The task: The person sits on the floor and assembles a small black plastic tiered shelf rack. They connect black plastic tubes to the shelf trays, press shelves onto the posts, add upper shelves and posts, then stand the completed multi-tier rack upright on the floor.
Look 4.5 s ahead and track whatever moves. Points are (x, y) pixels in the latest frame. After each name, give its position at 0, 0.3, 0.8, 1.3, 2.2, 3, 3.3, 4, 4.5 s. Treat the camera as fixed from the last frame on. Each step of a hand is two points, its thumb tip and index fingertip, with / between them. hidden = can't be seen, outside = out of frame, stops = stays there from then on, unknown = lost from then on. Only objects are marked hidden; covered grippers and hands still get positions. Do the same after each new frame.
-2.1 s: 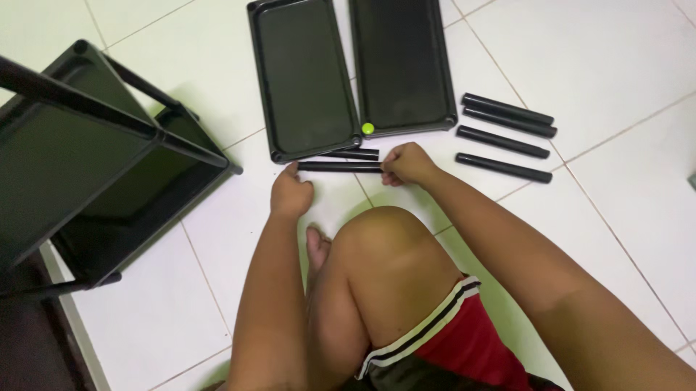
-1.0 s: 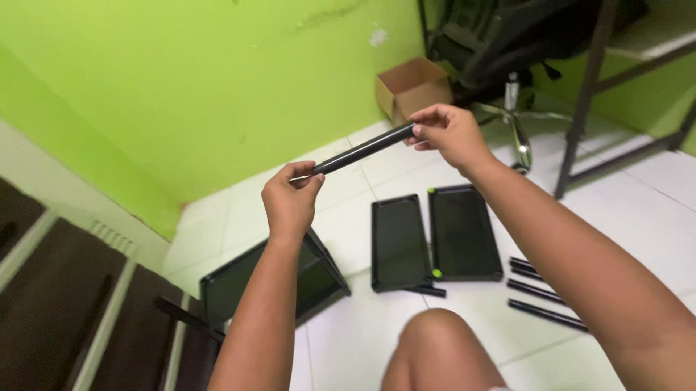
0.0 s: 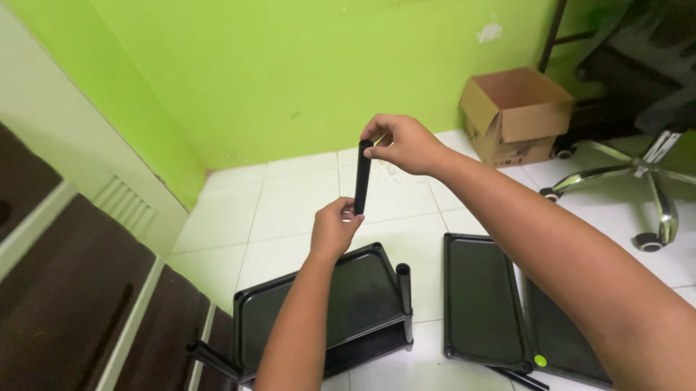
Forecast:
black plastic tube: (362, 178) (374, 206) (375, 223) (374, 228) (376, 231) (377, 225) stops
left hand: (362, 217)/(356, 205) (379, 240)/(374, 228) (378, 251)/(373, 239) (383, 249)/(375, 243) (385, 243)/(378, 240) (389, 234)/(390, 234) (388, 233)/(393, 234) (386, 237)/(372, 227) (376, 224)/(345, 192)
right hand: (368, 154)/(367, 140) (372, 188)/(363, 175) (375, 208)/(365, 199) (331, 200)/(342, 202) (333, 212)/(355, 211) (338, 192)/(356, 212) (343, 184)/(359, 210) (346, 175)/(349, 198) (409, 176)/(399, 191)

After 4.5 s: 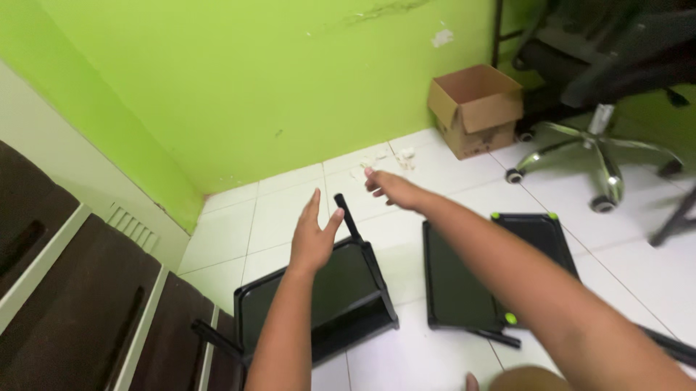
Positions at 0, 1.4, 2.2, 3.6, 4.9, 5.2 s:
black plastic tube: (495, 337) (484, 329) (486, 303) (225, 239) (223, 273) (225, 277)
left hand: (342, 211)/(315, 189) (453, 334)/(433, 316) (444, 297)/(435, 288) (222, 273)/(213, 262) (239, 279)/(238, 272) (242, 282)/(237, 276)
right hand: (369, 169)/(366, 185) (507, 355)/(509, 344) (518, 326)/(512, 311) (234, 204)/(238, 196) (198, 253)/(209, 261) (200, 255)/(213, 264)

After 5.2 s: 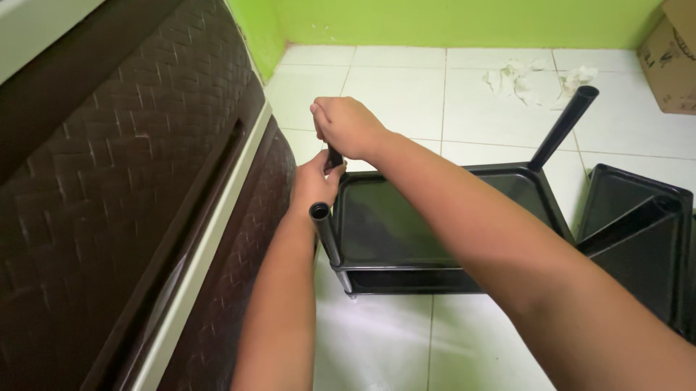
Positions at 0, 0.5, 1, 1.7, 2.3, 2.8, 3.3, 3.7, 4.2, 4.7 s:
black plastic tube: (334, 153) (344, 169) (349, 177) (349, 176) (347, 171) (349, 176) (349, 182) (347, 172) (352, 173) (356, 173)
left hand: (343, 167)/(337, 157) (361, 186)/(357, 185) (363, 187)/(362, 186) (361, 189)/(356, 183) (368, 189)/(353, 184) (362, 185)/(351, 177) (362, 187)/(350, 176) (363, 195)/(352, 181) (351, 207)/(330, 165) (405, 130)/(358, 61)
right hand: (313, 108)/(322, 129) (322, 123)/(328, 142) (306, 142)/(326, 152) (297, 125)/(323, 160) (323, 123)/(329, 143) (330, 132)/(337, 150) (328, 140)/(337, 149) (334, 163)/(343, 148) (337, 159)/(342, 126) (588, 83)/(605, 32)

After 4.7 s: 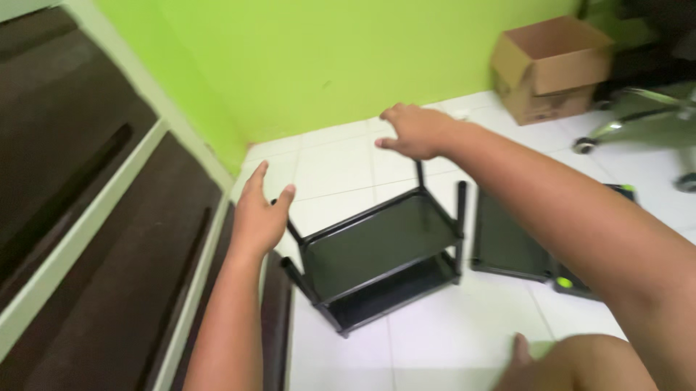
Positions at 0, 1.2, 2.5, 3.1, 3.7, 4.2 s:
plain black shelf tray: (509, 234) (518, 218) (514, 212) (580, 134) (448, 116) (365, 167)
left hand: (291, 189)/(261, 163) (501, 268)/(484, 263) (493, 260)/(487, 259) (521, 191)/(510, 176) (321, 156)/(308, 142) (258, 211)/(255, 195)
right hand: (378, 144)/(386, 116) (524, 182)/(536, 178) (532, 159)/(533, 158) (651, 51)/(654, 51) (568, 45)/(575, 66) (470, 125)/(465, 131)

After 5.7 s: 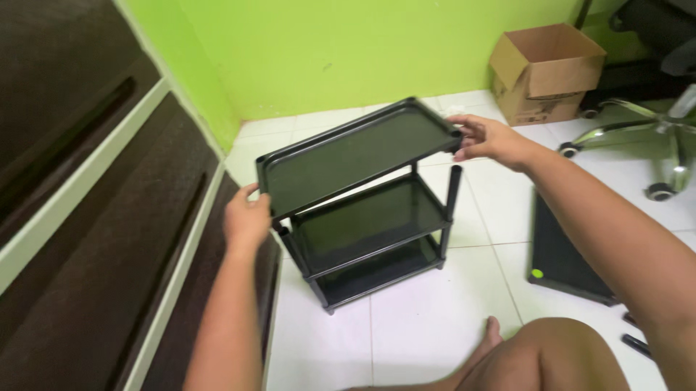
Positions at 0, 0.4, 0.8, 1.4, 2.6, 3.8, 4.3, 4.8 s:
left hand: (264, 197)/(255, 186) (260, 195)/(253, 183) (268, 187)/(262, 177) (268, 189)/(261, 178) (263, 194)/(256, 182) (263, 202)/(255, 193) (267, 201)/(260, 192) (283, 240)/(279, 222)
right hand: (459, 154)/(446, 124) (454, 160)/(447, 138) (446, 133)/(446, 137) (458, 146)/(456, 144) (458, 167)/(447, 153) (460, 162)/(447, 150) (457, 156)/(452, 150) (325, 216)/(304, 206)

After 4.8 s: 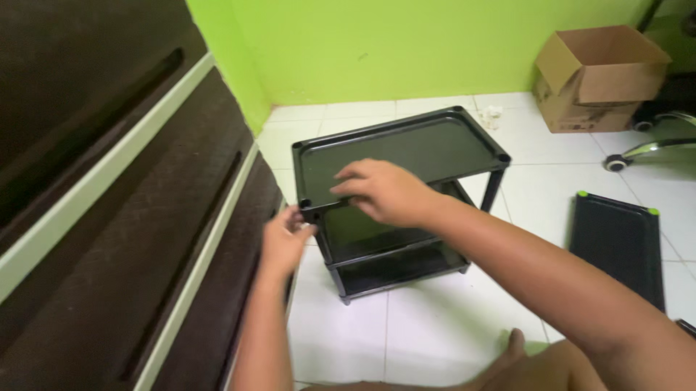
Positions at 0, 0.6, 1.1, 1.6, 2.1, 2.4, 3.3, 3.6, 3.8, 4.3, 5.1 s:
plain black shelf tray: (398, 155) (391, 158) (392, 156) (391, 157) (395, 158) (394, 161) (389, 161) stops
left hand: (309, 226)/(307, 208) (328, 224)/(321, 212) (327, 226)/(320, 211) (325, 224)/(316, 209) (326, 222)/(316, 208) (323, 222)/(316, 210) (347, 215)/(321, 181) (424, 198)/(423, 161) (465, 194)/(474, 163) (456, 183)/(473, 165) (457, 203)/(467, 164)
right hand: (357, 206)/(338, 193) (312, 221)/(310, 215) (319, 221)/(310, 220) (329, 214)/(309, 210) (337, 215)/(308, 205) (324, 224)/(301, 203) (512, 171)/(485, 140) (496, 194)/(484, 150) (486, 190)/(479, 150) stops

